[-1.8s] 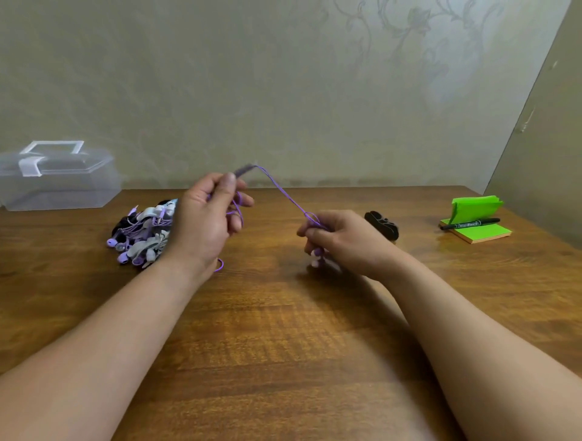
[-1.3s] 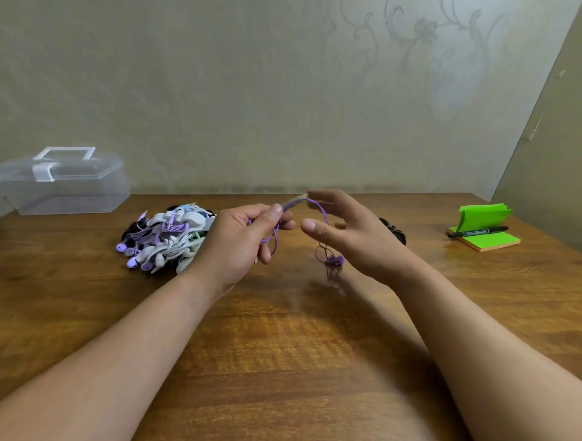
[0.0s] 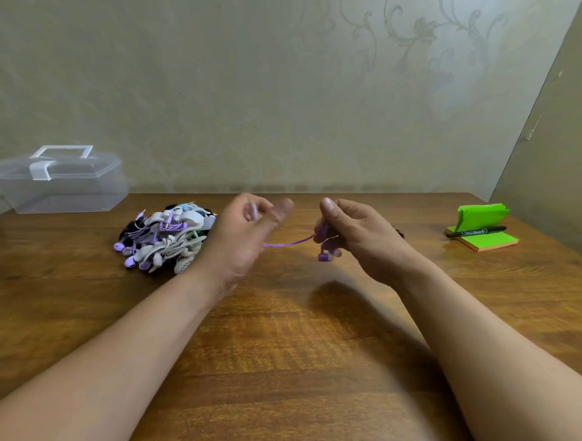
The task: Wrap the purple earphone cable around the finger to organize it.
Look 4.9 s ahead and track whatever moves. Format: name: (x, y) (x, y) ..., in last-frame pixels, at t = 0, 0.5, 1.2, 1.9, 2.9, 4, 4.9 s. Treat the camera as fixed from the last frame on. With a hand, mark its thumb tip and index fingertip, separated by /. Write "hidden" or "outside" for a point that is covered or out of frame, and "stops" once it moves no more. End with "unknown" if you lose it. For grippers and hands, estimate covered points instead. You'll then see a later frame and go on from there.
purple earphones: (293, 242) (301, 255) (298, 239) (292, 232) (282, 225) (292, 241) (287, 248)
left hand: (289, 198)/(276, 213) (309, 243)/(315, 249) (287, 230)/(284, 240) (260, 209)/(258, 221) (257, 198)/(248, 194) (288, 227)/(284, 235) (290, 240)/(284, 249)
right hand: (324, 202)/(319, 229) (307, 209)/(308, 231) (324, 225)/(321, 226) (353, 203)/(349, 210) (307, 241)/(312, 232) (309, 234)/(304, 234) (299, 242)/(301, 243)

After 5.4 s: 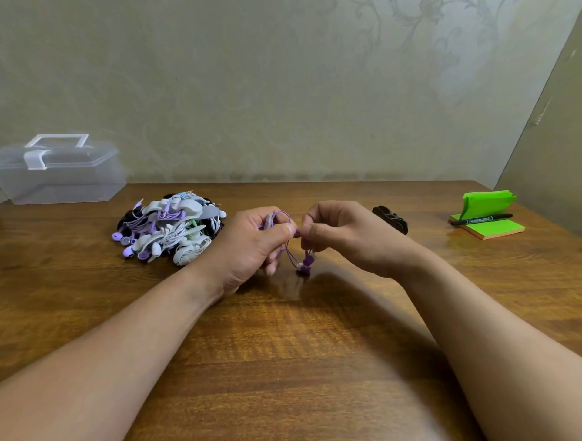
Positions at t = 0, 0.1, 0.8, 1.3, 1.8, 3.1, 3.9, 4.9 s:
purple earphones: (291, 238) (290, 235) (290, 250) (294, 255) (289, 246) (278, 242) (279, 248) (278, 237)
left hand: (295, 227)/(290, 234) (287, 225)/(285, 219) (291, 236)/(290, 247) (296, 238)/(291, 250) (286, 224)/(285, 236) (264, 221)/(269, 232) (272, 232)/(282, 228) (282, 218)/(284, 222)
right hand: (305, 228)/(305, 236) (306, 230)/(307, 239) (304, 241)/(306, 248) (306, 234)/(304, 243) (311, 231)/(308, 223) (307, 229)/(297, 221) (292, 241)/(290, 242) (296, 233)/(297, 232)

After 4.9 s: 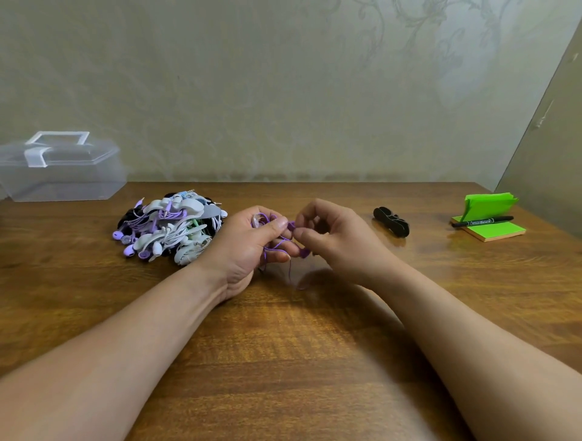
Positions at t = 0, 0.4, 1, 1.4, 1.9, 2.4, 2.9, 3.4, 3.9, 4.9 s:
purple earphones: (280, 236) (280, 238) (293, 236) (282, 233) (279, 233) (290, 249) (278, 212) (270, 207) (264, 225) (289, 254)
left hand: (284, 218)/(286, 222) (261, 204)/(266, 212) (293, 214)/(297, 231) (276, 208)/(278, 226) (267, 198)/(281, 209) (288, 189)/(293, 212) (222, 154)/(239, 183) (164, 130)/(196, 162) (237, 148)/(254, 177) (308, 219)/(283, 188)
right hand: (298, 233)/(299, 232) (333, 226)/(328, 234) (315, 211)/(317, 215) (299, 230)/(302, 227) (316, 236)/(301, 238) (290, 228)/(289, 192) (337, 189)/(326, 230) (340, 196)/(339, 234) (283, 258)/(279, 253) (336, 190)/(333, 205)

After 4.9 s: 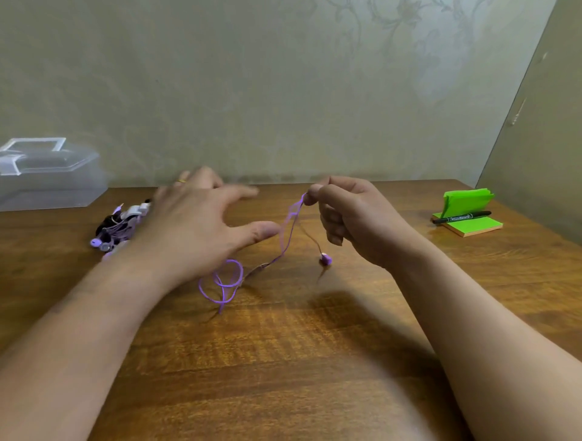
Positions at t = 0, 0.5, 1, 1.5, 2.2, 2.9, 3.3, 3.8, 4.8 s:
purple earphones: (268, 256) (275, 239) (291, 237) (289, 238) (271, 286) (254, 268) (262, 275) (261, 255) (261, 250)
left hand: (284, 221)/(261, 191) (277, 196)/(296, 227) (278, 220)/(287, 233) (277, 221)/(291, 233) (281, 227)/(272, 247) (235, 180)/(243, 190) (282, 200)/(292, 201) (261, 204)/(255, 233) (255, 197)/(256, 229)
right hand: (313, 191)/(310, 206) (322, 189)/(316, 202) (313, 213)/(304, 203) (305, 229)/(306, 223) (290, 230)/(289, 230) (315, 249)/(318, 249) (262, 235)/(259, 243) (310, 207)/(319, 213) (272, 220)/(272, 185)

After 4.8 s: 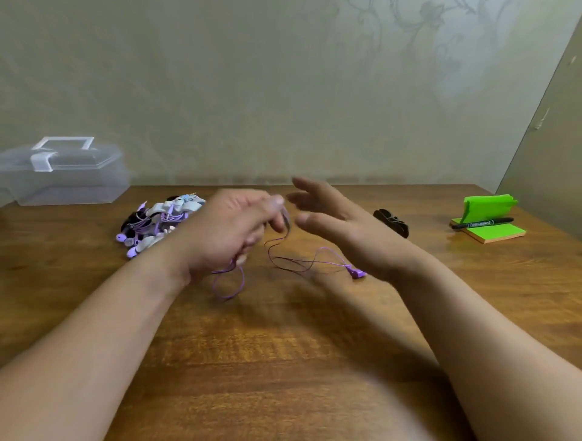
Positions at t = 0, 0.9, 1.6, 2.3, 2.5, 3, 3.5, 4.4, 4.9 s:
purple earphones: (282, 250) (296, 247) (330, 249) (335, 267) (333, 269) (324, 278) (320, 262) (281, 220) (308, 250)
left hand: (278, 198)/(278, 229) (265, 208)/(254, 225) (224, 175)/(228, 199) (294, 245)/(311, 244) (296, 242)/(318, 222) (272, 225)/(286, 192) (293, 223)/(308, 196) (272, 212)/(284, 183) (296, 248)/(320, 227)
right hand: (294, 221)/(293, 186) (314, 221)/(325, 248) (338, 207)/(345, 229) (313, 197)/(312, 218) (311, 199)/(312, 222) (289, 225)/(294, 235) (302, 213)/(302, 229) (290, 230)/(280, 245) (307, 206)/(310, 225)

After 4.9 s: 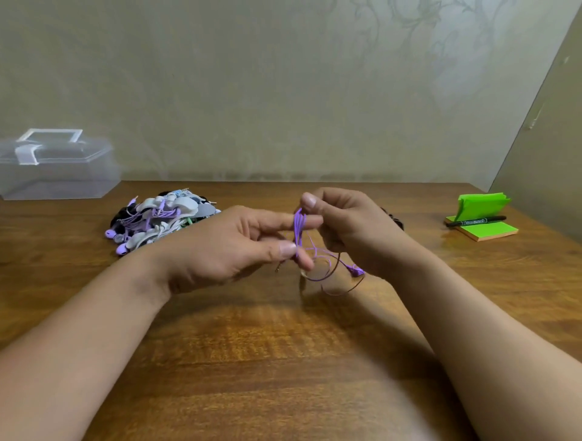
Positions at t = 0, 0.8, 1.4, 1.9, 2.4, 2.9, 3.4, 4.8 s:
purple earphones: (305, 246) (300, 253) (274, 210) (297, 222) (277, 221) (289, 213) (267, 193) (288, 224)
left hand: (292, 243)/(317, 222) (281, 252)/(306, 255) (263, 221)/(286, 195) (289, 230)/(318, 207) (266, 228)/(289, 224) (282, 220)/(310, 198) (260, 200)/(271, 174) (291, 224)/(297, 230)
right hand: (304, 201)/(306, 220) (296, 214)/(300, 225) (290, 214)/(294, 228) (301, 209)/(295, 224) (287, 223)/(295, 236) (299, 203)/(286, 216) (284, 226)/(268, 229) (313, 183)/(306, 199)

